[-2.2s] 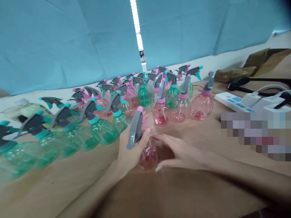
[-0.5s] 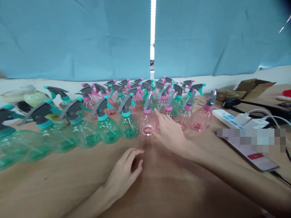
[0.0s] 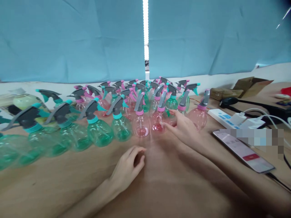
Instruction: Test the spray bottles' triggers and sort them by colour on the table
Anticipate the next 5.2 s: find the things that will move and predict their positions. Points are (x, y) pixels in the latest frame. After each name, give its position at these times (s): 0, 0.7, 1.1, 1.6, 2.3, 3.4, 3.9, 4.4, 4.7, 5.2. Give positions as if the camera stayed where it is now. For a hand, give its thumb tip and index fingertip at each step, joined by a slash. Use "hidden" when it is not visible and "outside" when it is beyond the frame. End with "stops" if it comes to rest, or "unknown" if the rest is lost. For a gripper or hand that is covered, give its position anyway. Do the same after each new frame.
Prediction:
pink spray bottle with grey trigger head: (160, 114) (161, 122) (159, 143) (140, 152) (138, 149) (139, 146) stops
left hand: (141, 157)/(146, 154) (152, 141)/(153, 139) (168, 138)/(162, 122) (147, 141)/(150, 133) (144, 142)/(147, 139) (145, 141)/(146, 144) (145, 139)/(147, 144) (145, 139)/(147, 143) (146, 139)/(147, 143) (146, 138)/(149, 135)
right hand: (163, 122)/(169, 110) (158, 130)/(165, 121) (148, 160)/(156, 143) (144, 181)/(143, 145) (158, 157)/(155, 139) (161, 156)/(156, 139) stops

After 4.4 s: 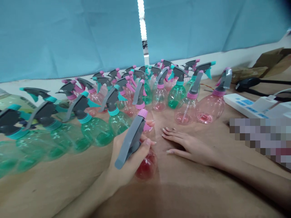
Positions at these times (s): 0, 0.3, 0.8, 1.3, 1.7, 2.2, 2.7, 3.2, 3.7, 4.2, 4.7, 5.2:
left hand: (149, 140)/(152, 145) (150, 140)/(152, 144) (149, 138)/(153, 134) (150, 140)/(151, 131) (150, 139)/(150, 137) (148, 139)/(149, 144) (148, 140)/(151, 145) (149, 139)/(151, 145) (149, 139)/(150, 142) (150, 138)/(154, 145) (150, 140)/(153, 146) (148, 142)/(150, 140)

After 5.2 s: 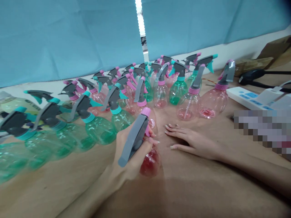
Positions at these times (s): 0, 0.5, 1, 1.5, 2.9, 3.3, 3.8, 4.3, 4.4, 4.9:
left hand: (151, 139)/(153, 136) (151, 136)/(154, 141) (151, 135)/(155, 142) (152, 140)/(159, 134) (152, 135)/(156, 127) (154, 136)/(153, 135) (152, 136)/(152, 139) (150, 141)/(150, 143) (150, 140)/(150, 143) (150, 137)/(152, 139)

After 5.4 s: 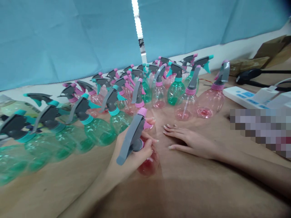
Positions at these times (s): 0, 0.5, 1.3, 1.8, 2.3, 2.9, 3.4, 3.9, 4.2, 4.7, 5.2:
pink spray bottle with grey trigger head: (142, 146) (142, 146) (143, 148) (148, 147) (172, 129) (167, 107) (163, 103) stops
pink spray bottle with grey trigger head: (189, 97) (189, 97) (189, 97) (189, 97) (189, 97) (189, 97) (189, 97) (189, 97) (189, 97) (185, 96) (191, 107)
left hand: (152, 140)/(153, 138) (152, 141)/(154, 141) (151, 140)/(151, 138) (157, 136)/(156, 139) (179, 113)/(171, 105) (160, 154)/(166, 143) (161, 153)/(166, 144) (161, 153)/(165, 145) (161, 152)/(165, 144) (160, 152)/(165, 147) (159, 150)/(162, 144)
right hand: (171, 149)/(163, 132) (171, 149)/(163, 132) (171, 149)/(162, 132) (172, 156)/(162, 132) (168, 153)/(167, 124) (168, 118)/(170, 106) (163, 115)/(164, 100) (171, 115)/(172, 95) (199, 103)/(199, 98) (182, 101)/(188, 85) (185, 112)/(191, 98)

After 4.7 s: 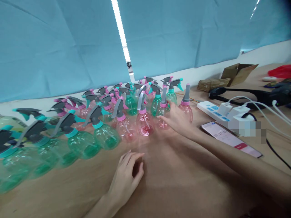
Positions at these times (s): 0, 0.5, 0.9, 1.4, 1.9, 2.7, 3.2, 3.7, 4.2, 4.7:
pink spray bottle with grey trigger head: (163, 111) (166, 121) (144, 155) (118, 169) (112, 170) (113, 169) (114, 168) stops
left hand: (139, 163)/(144, 158) (139, 161)/(142, 155) (146, 162)/(138, 135) (124, 155)/(125, 141) (121, 159)/(124, 142) (121, 162)/(125, 153) unknown
right hand: (161, 115)/(165, 102) (162, 126)/(167, 113) (141, 165)/(143, 145) (103, 201)/(118, 162) (147, 158)/(143, 152) (149, 160)/(144, 149) stops

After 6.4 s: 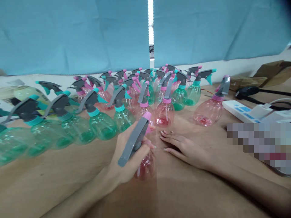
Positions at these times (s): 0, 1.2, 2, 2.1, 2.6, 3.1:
left hand: (149, 141)/(150, 142) (151, 143)/(152, 143) (153, 148)/(152, 131) (153, 148)/(153, 133) (150, 148)/(152, 135) (150, 148)/(151, 138)

